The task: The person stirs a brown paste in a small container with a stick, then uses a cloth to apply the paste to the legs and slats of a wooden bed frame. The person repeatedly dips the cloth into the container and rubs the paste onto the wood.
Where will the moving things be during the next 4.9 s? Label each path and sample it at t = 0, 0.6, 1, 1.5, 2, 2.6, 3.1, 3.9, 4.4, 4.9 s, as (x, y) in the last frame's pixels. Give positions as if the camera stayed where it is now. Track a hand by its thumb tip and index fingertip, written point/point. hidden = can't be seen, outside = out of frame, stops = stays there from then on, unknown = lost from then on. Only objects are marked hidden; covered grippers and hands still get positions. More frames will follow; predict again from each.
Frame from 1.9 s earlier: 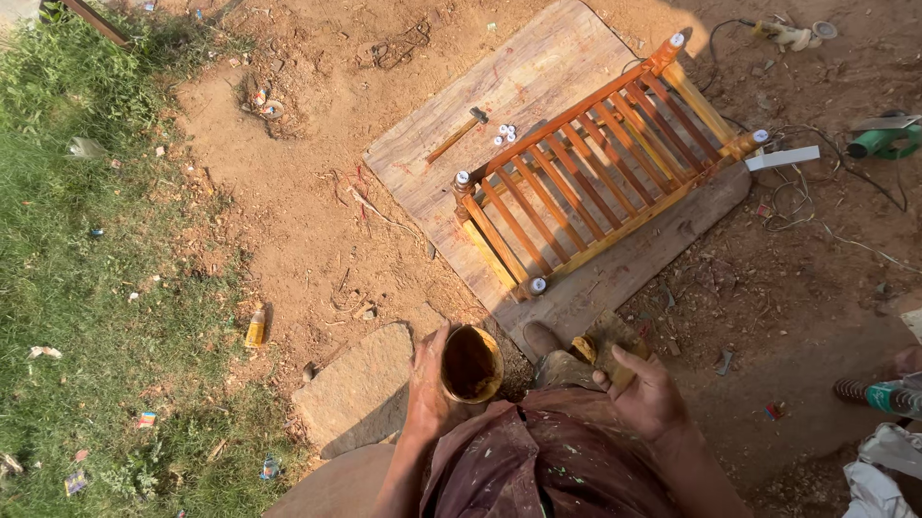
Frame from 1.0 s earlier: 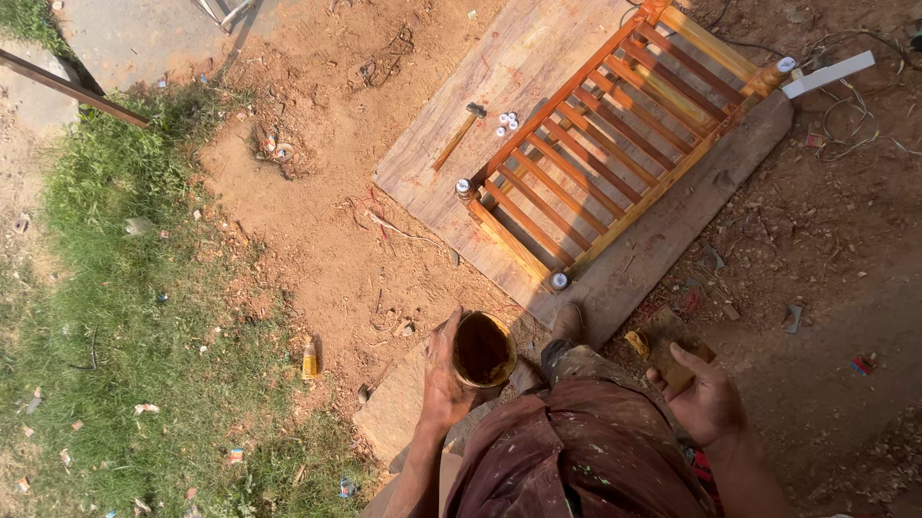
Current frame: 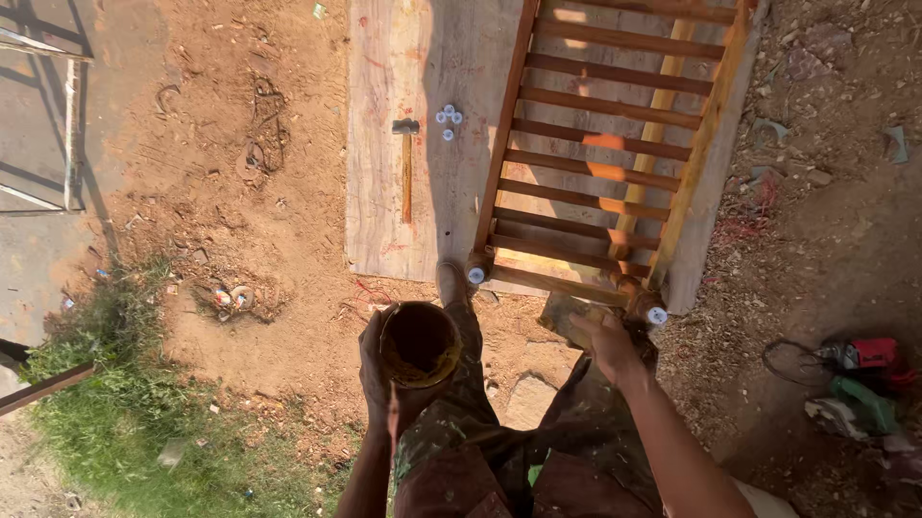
small round container of brown paste: (419, 344) (415, 310) (414, 315) (417, 319) (420, 317) (423, 320) (412, 330) stops
flat paste-stained scraper: (571, 319) (504, 258) (525, 270) (506, 276) (522, 279) (520, 294) (530, 296) (556, 292) (504, 283) (525, 296)
left hand: (449, 367)/(375, 315) (435, 340)/(390, 277) (434, 347)/(382, 283) (437, 352)/(387, 288) (441, 350)/(390, 287) (444, 351)/(394, 289) (432, 361)/(383, 299) stops
right hand: (563, 310)/(569, 300) (499, 252)/(504, 251) (523, 266)/(518, 275) (504, 267)/(506, 271) (517, 273)/(511, 277) (519, 294)/(515, 290) (522, 308)/(522, 290) (558, 308)/(557, 282) (499, 294)/(507, 273) (532, 299)/(530, 274)

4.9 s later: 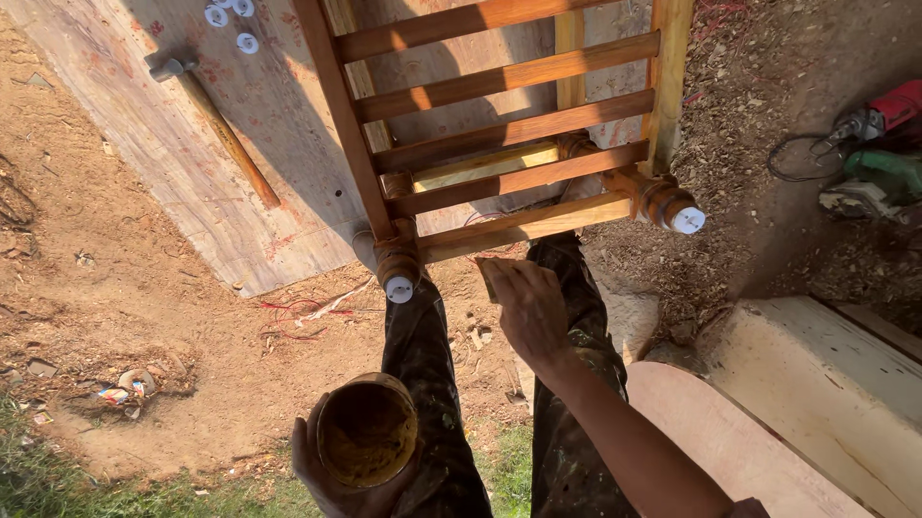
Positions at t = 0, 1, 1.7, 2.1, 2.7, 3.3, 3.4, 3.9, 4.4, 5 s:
small round container of brown paste: (366, 430) (370, 425) (355, 430) (361, 425) (360, 431) (361, 432) (361, 430) (359, 432) (356, 431) (347, 431)
flat paste-stained scraper: (498, 279) (487, 283) (437, 286) (443, 284) (431, 278) (444, 301) (449, 297) (433, 302) (436, 298) (448, 287)
left hand: (416, 445)/(296, 423) (418, 439)/(294, 420) (406, 445)/(283, 426) (412, 441)/(287, 418) (410, 447)/(283, 423) (411, 450)/(283, 427) (409, 449)/(284, 426) (410, 451)/(280, 426) (406, 452)/(275, 426) (397, 449)/(265, 428)
right hand: (509, 276)/(491, 247) (488, 286)/(482, 270) (449, 305)/(424, 278) (470, 303)/(438, 272) (451, 299)/(425, 269) (453, 311)/(439, 289) (454, 306)/(444, 285) (437, 305)/(424, 287) (439, 299)/(426, 282) (461, 310)/(438, 278)

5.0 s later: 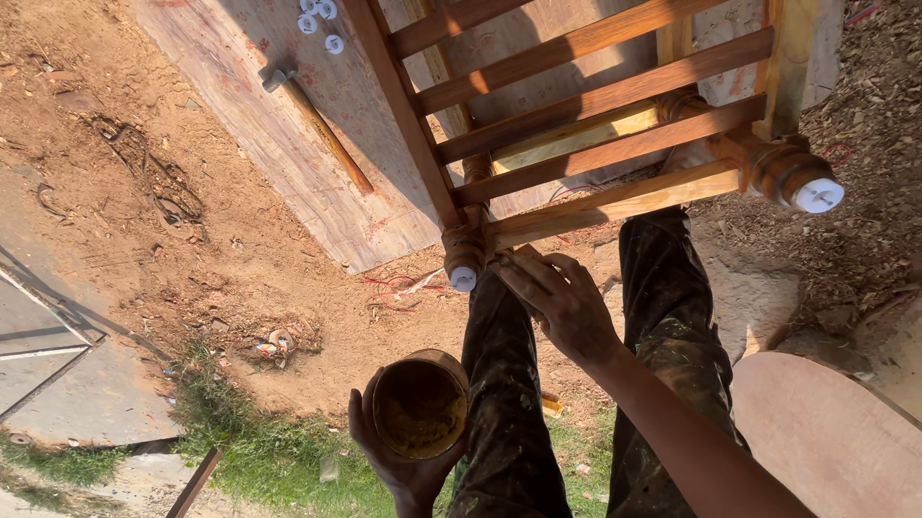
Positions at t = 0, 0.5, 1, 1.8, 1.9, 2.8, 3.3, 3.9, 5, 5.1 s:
small round container of brown paste: (419, 406) (420, 405) (417, 402) (414, 396) (415, 394) (420, 383) (446, 389) (465, 390) (526, 516) outside
flat paste-stained scraper: (516, 276) (511, 276) (527, 274) (502, 263) (503, 264) (504, 281) (621, 310) (619, 315) outside outside
left hand: (465, 426)/(351, 397) (466, 428)/(351, 395) (467, 422)/(348, 390) (460, 422)/(340, 385) (462, 419)/(345, 382) (450, 393)/(336, 344) (489, 416)/(372, 378) (506, 397)/(402, 357) (598, 491)/(426, 442) (624, 498)/(444, 450)
right hand: (531, 298)/(505, 268) (525, 296)/(497, 274) (540, 296)/(512, 266) (495, 261)/(487, 248) (496, 266)/(487, 250) (499, 273)/(487, 260) (620, 303)/(609, 291) (609, 305)/(597, 291) outside outside

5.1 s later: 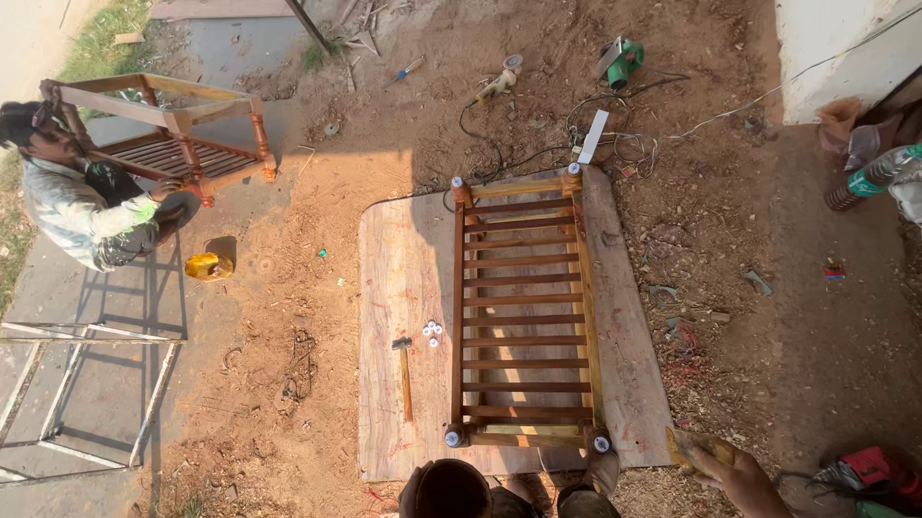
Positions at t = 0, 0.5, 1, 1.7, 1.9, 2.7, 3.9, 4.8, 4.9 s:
small round container of brown paste: (452, 491) (506, 423) (655, 375) (686, 265) (685, 214) (827, 233) outside outside outside
flat paste-stained scraper: (696, 452) (794, 391) (890, 332) (758, 276) (757, 240) (706, 172) outside outside outside
left hand: (486, 482)/(429, 424) (547, 455)/(490, 393) (700, 370)/(619, 338) (709, 254)/(642, 242) (710, 216)/(655, 202) (847, 212)/(806, 257) outside outside outside
right hand: (693, 442)/(682, 438) (819, 493)/(808, 485) (880, 320)/(877, 335) (749, 257)/(748, 270) (749, 231)/(755, 244) (709, 203)/(702, 210) outside outside outside

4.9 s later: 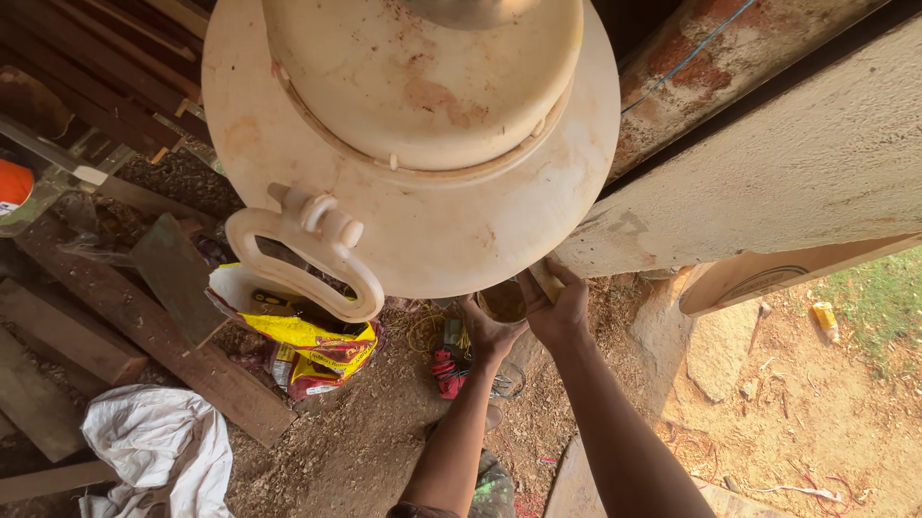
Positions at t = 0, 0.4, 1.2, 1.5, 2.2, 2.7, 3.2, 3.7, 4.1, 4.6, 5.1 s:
small round container of brown paste: (503, 299) (499, 318) outside outside outside outside outside outside outside outside outside
flat paste-stained scraper: (543, 278) (598, 309) outside outside outside outside outside outside outside outside outside
left hand: (548, 299)/(469, 262) (536, 334)/(473, 278) outside outside outside outside outside outside outside outside outside
right hand: (552, 256)/(535, 248) (606, 311)/(593, 296) outside outside outside outside outside outside outside outside outside

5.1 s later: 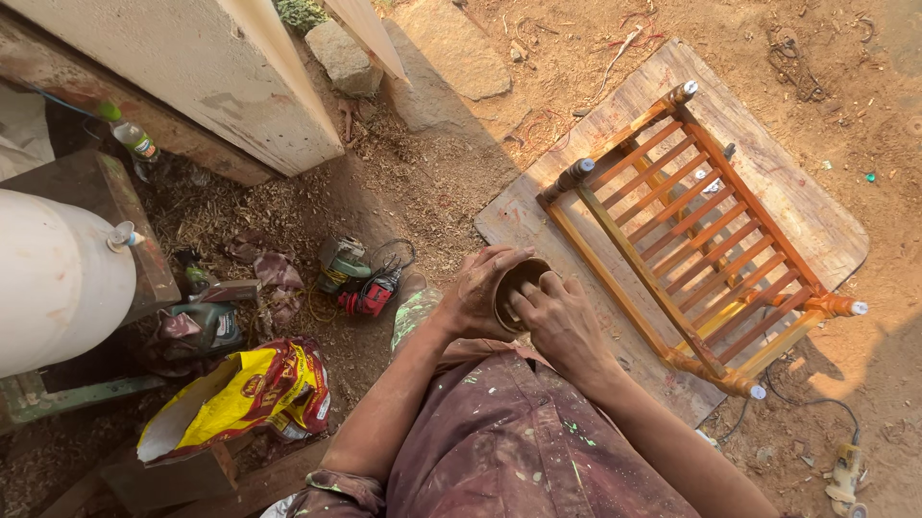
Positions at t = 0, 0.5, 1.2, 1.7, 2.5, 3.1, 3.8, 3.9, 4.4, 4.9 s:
small round container of brown paste: (523, 294) (529, 298) (529, 287) (526, 277) (531, 282) (524, 258) (530, 244) stops
flat paste-stained scraper: (516, 307) (524, 298) (541, 292) (531, 297) (526, 283) (535, 263) (555, 241) (552, 242) (565, 256) (595, 254)
left hand: (524, 334)/(529, 252) (531, 334)/(537, 253) (539, 323)/(555, 256) (530, 313)/(522, 238) (534, 325)/(529, 241) (525, 300)/(522, 220) (544, 284)/(516, 193) (546, 283)/(514, 196) (548, 274)/(514, 192) (541, 280)/(516, 198)
right hand: (523, 308)/(511, 294) (533, 302)/(520, 280) (538, 282)/(531, 285) (544, 304)/(521, 290) (534, 298)/(521, 275) (554, 264)/(531, 255) (564, 259)/(558, 236) (568, 260)/(562, 236) (575, 283)/(562, 257) (608, 285)/(587, 255)

